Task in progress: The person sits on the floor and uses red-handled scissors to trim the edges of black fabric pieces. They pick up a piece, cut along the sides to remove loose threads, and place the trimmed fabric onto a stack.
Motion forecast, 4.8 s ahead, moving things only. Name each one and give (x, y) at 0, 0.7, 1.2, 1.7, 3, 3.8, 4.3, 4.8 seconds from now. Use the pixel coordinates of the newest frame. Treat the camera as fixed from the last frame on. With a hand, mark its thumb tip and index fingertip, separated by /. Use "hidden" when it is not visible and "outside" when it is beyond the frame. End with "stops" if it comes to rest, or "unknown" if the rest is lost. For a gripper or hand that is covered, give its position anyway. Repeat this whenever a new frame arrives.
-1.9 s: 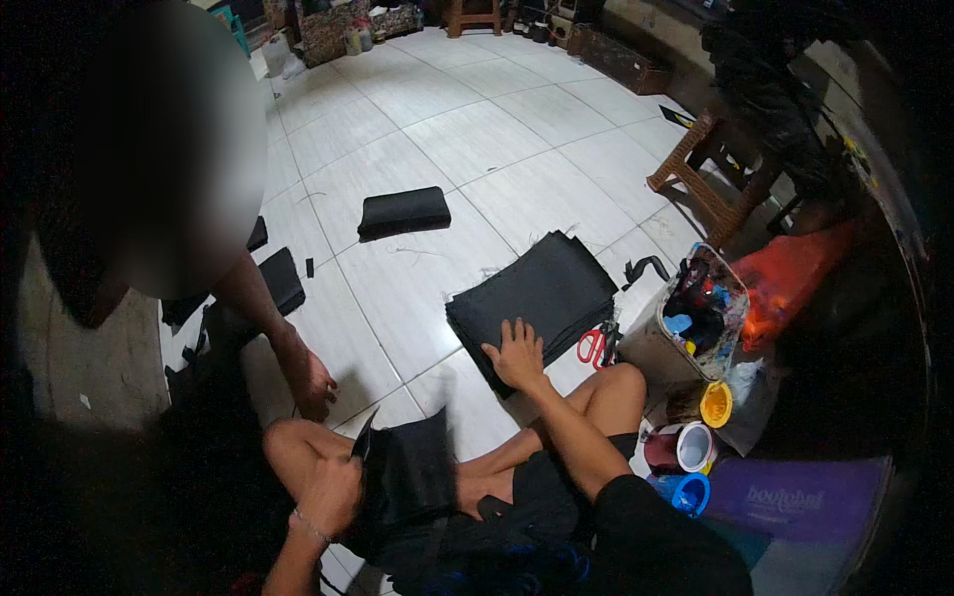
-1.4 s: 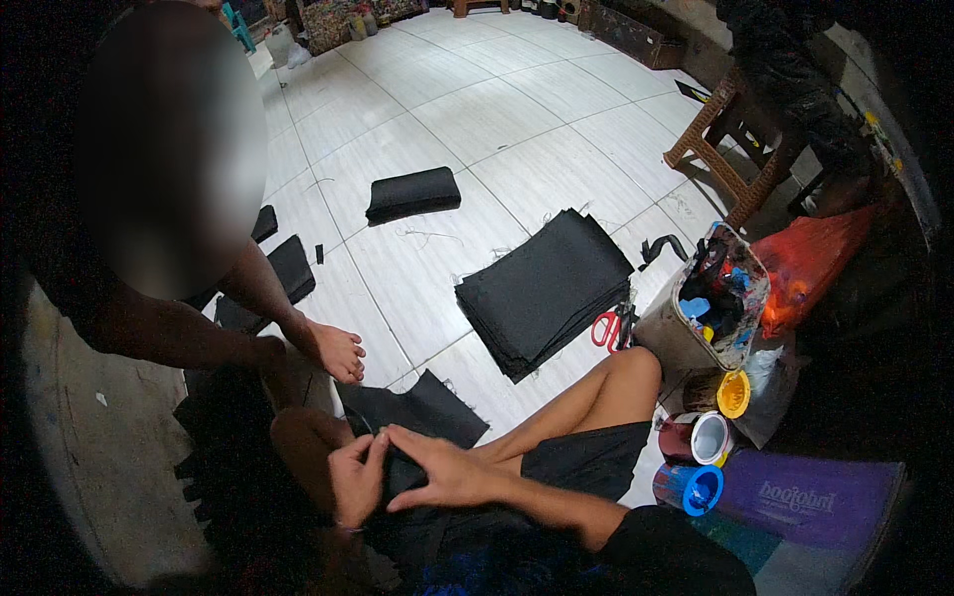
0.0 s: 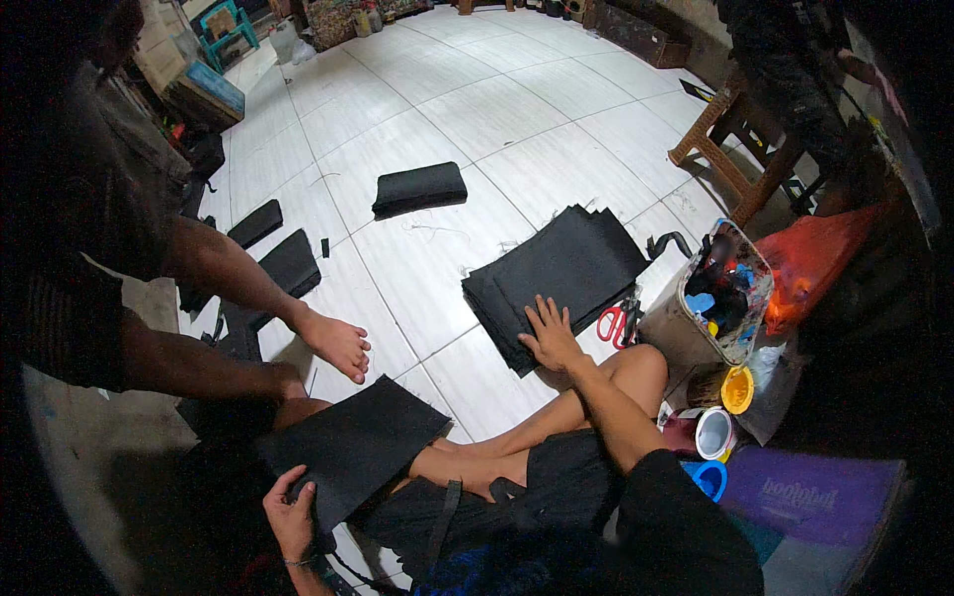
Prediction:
black fabric piece: (355, 446) (344, 474) (351, 474) (481, 346) (551, 289) hidden hidden hidden
left hand: (312, 486)/(303, 469) (305, 532)/(265, 514) (298, 522)/(297, 519) (402, 396)/(403, 392) (520, 288)/(491, 269) (509, 293)/(509, 281) (512, 293)/(506, 279) (480, 288)/(479, 277)
right hand: (521, 339)/(528, 310) (427, 428)/(432, 409) (367, 398)/(378, 404) (530, 241)/(529, 242) (564, 294)/(582, 269) (561, 295)/(578, 269) (560, 297)/(577, 265) (571, 262)/(566, 253)

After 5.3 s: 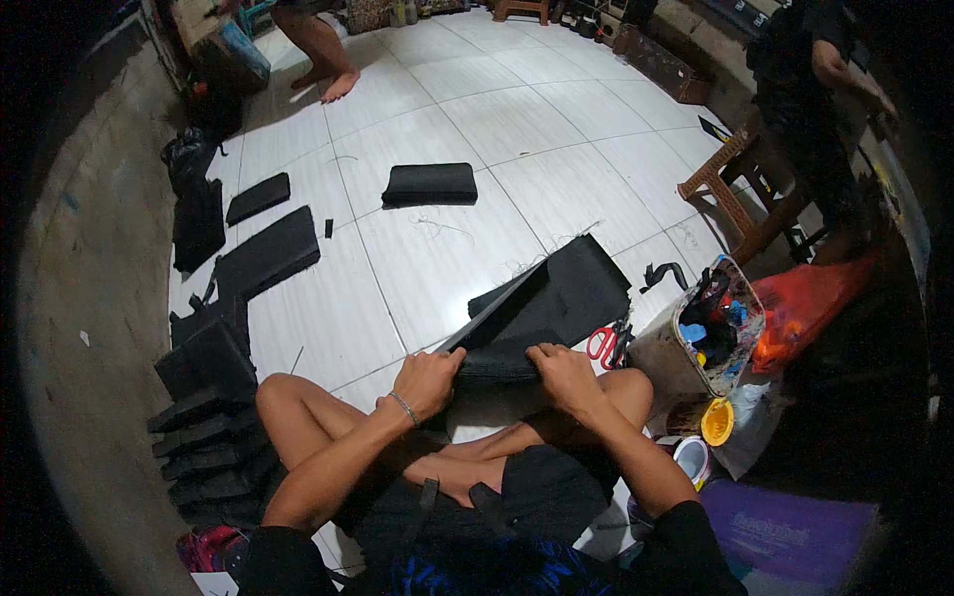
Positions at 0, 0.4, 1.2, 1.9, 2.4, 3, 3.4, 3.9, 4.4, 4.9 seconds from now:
bundle of black fabric pieces: (496, 358) (488, 356) (490, 385) (393, 351) (347, 324) (334, 335) (331, 334) (322, 295) (373, 310) (371, 316)
left hand: (444, 379)/(456, 358) (451, 384)/(456, 363) (437, 387)/(431, 372) (388, 320)/(394, 313) (344, 334)/(347, 318) (342, 347)/(344, 330) (342, 348)/(337, 329) (349, 341)/(344, 329) (424, 357)/(417, 365) (412, 341)/(418, 346)
right hand: (545, 373)/(534, 353) (520, 298)/(506, 281) (486, 402)/(493, 375) (496, 317)/(495, 305) (470, 325)/(467, 307) (465, 332)/(465, 321) (462, 336)/(465, 316) (446, 260)/(443, 256) (453, 329)/(476, 321) (455, 345)/(461, 344)

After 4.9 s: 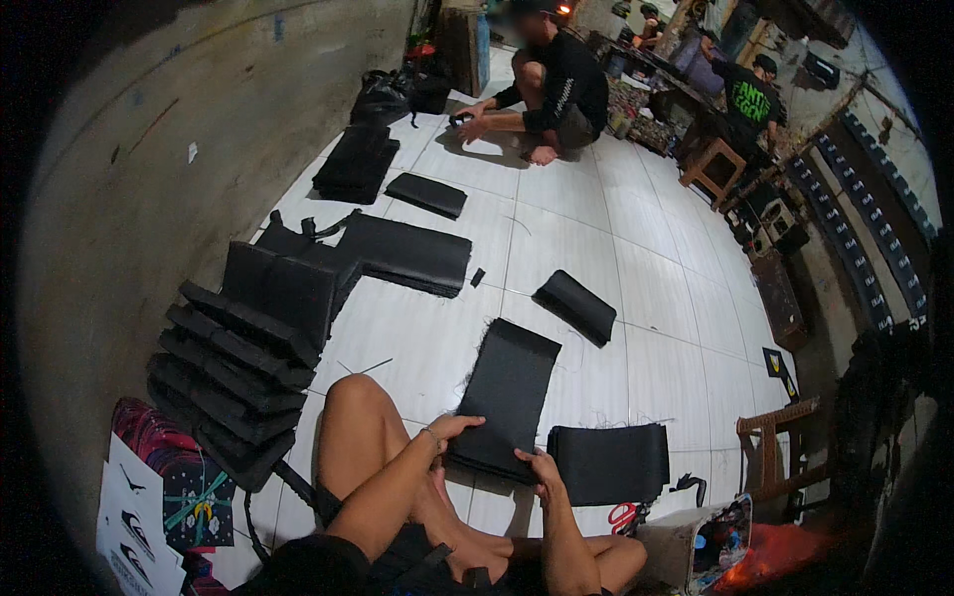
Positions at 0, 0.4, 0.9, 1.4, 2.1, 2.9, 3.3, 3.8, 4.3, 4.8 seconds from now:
bundle of black fabric pieces: (505, 399) (502, 408) (491, 397) (549, 424) (506, 432) (512, 452) (560, 437) (483, 394) (481, 400) (481, 391)
left hand: (484, 420)/(481, 426) (496, 419)/(480, 422) (507, 431)/(477, 428) (515, 480)/(504, 448) (529, 474)/(509, 421) (540, 475)/(526, 429) (497, 437)/(474, 360) (480, 421)/(483, 426) (459, 428)/(453, 430) (460, 458)/(467, 395)
right hand: (515, 447)/(516, 448) (511, 450)/(528, 432) (487, 460)/(509, 440) (544, 427)/(547, 412) (555, 414)/(645, 332) (543, 443)/(555, 398) (620, 424)/(617, 413) (494, 444)/(498, 449) (496, 451)/(495, 449) (482, 453)/(490, 455)

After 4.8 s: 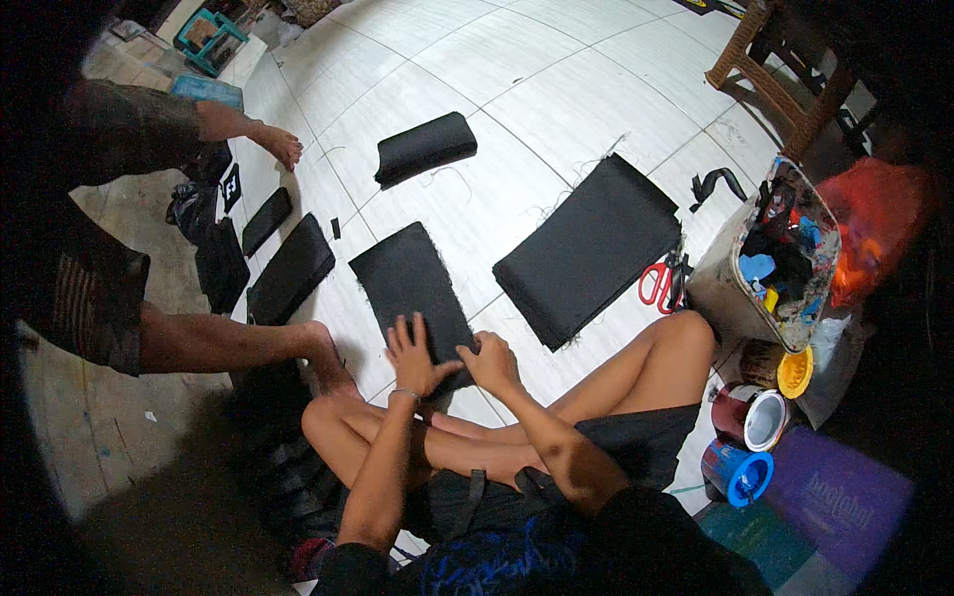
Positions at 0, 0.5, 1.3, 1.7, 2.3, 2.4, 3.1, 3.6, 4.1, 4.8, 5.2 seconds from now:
left hand: (461, 367)/(412, 317) (457, 362)/(417, 323) (443, 335)/(420, 305) (446, 334)/(423, 305) (443, 334)/(422, 306) (445, 333)/(424, 305) (442, 336)/(422, 308) (450, 326)/(427, 292) (448, 329)/(426, 294) (453, 324)/(432, 298) (459, 314)/(439, 285)
right hand: (462, 352)/(477, 341) (466, 346)/(472, 343) (469, 331)/(476, 313) (475, 289)/(478, 292) (447, 263)/(452, 261) (437, 281)/(448, 281) (443, 276)/(448, 279) (437, 261)/(434, 258) (441, 259)/(437, 248) (399, 257)/(385, 235) (363, 270)/(363, 272)

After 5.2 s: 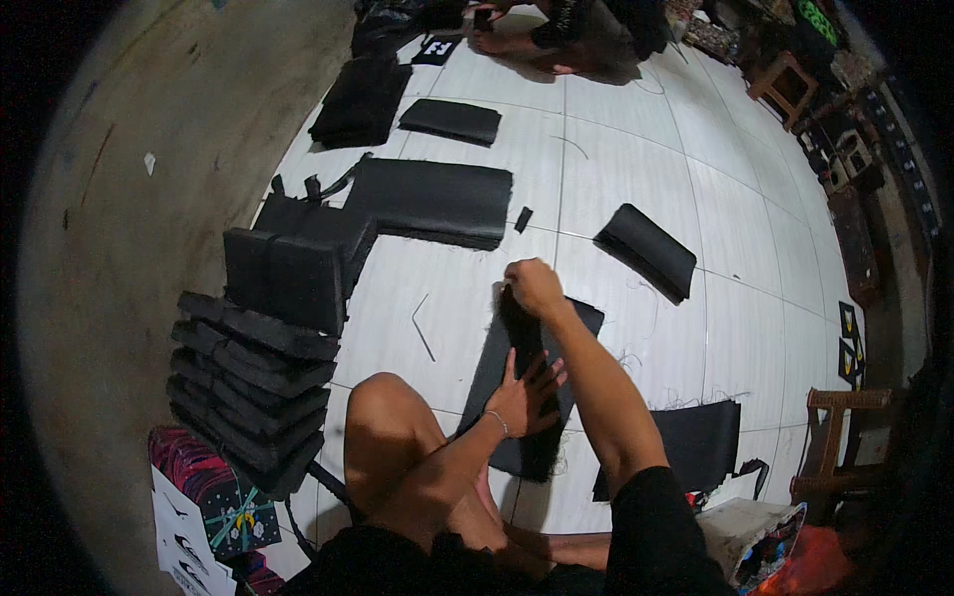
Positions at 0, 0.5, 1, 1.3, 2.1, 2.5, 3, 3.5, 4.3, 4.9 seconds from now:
right hand: (513, 283)/(508, 281) (519, 270)/(516, 263) (514, 263)/(515, 263) (554, 220)/(549, 226) (597, 353)/(603, 343) (578, 337)/(589, 335) (582, 429)/(592, 412) (549, 456)/(546, 456) (668, 493)/(672, 488) (687, 486)/(691, 496)

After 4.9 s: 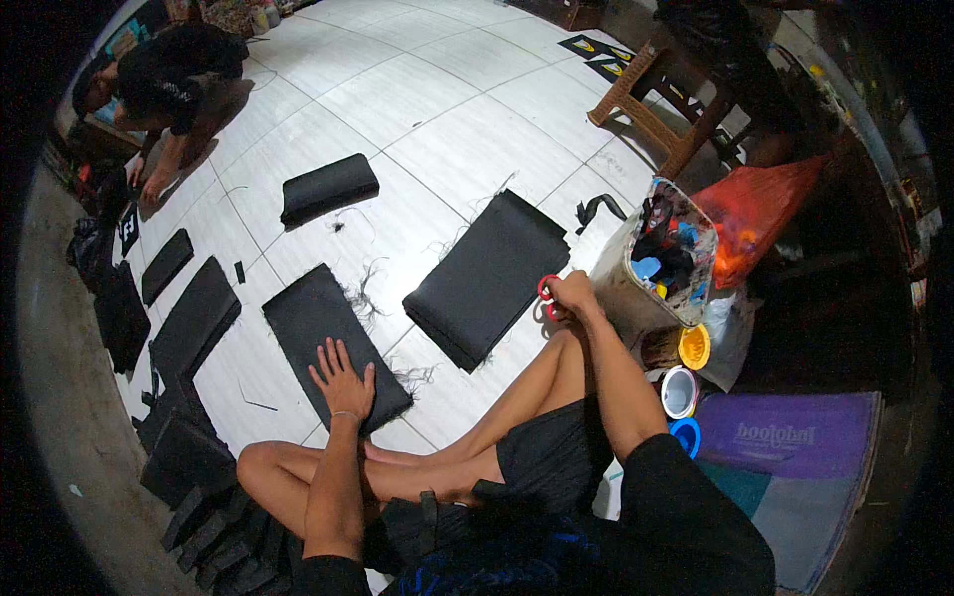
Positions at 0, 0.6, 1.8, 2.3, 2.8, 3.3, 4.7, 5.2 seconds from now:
red-handled scissors: (550, 295) (454, 423) (458, 420) (460, 416) (454, 425) (458, 420) (451, 430) (440, 428)
left hand: (368, 365)/(336, 342) (367, 365)/(334, 344) (386, 418)/(377, 406) (375, 417)/(373, 413) (378, 416)/(369, 405) (402, 395)/(399, 395) (385, 406)/(375, 387) (395, 413)/(388, 396)
right hand: (547, 281)/(569, 283) (462, 438)/(458, 414) (447, 427)/(453, 432) (450, 426)/(450, 426) (443, 433)/(452, 439) (446, 430)/(455, 436) (441, 441)/(453, 448) (428, 435)/(447, 449)

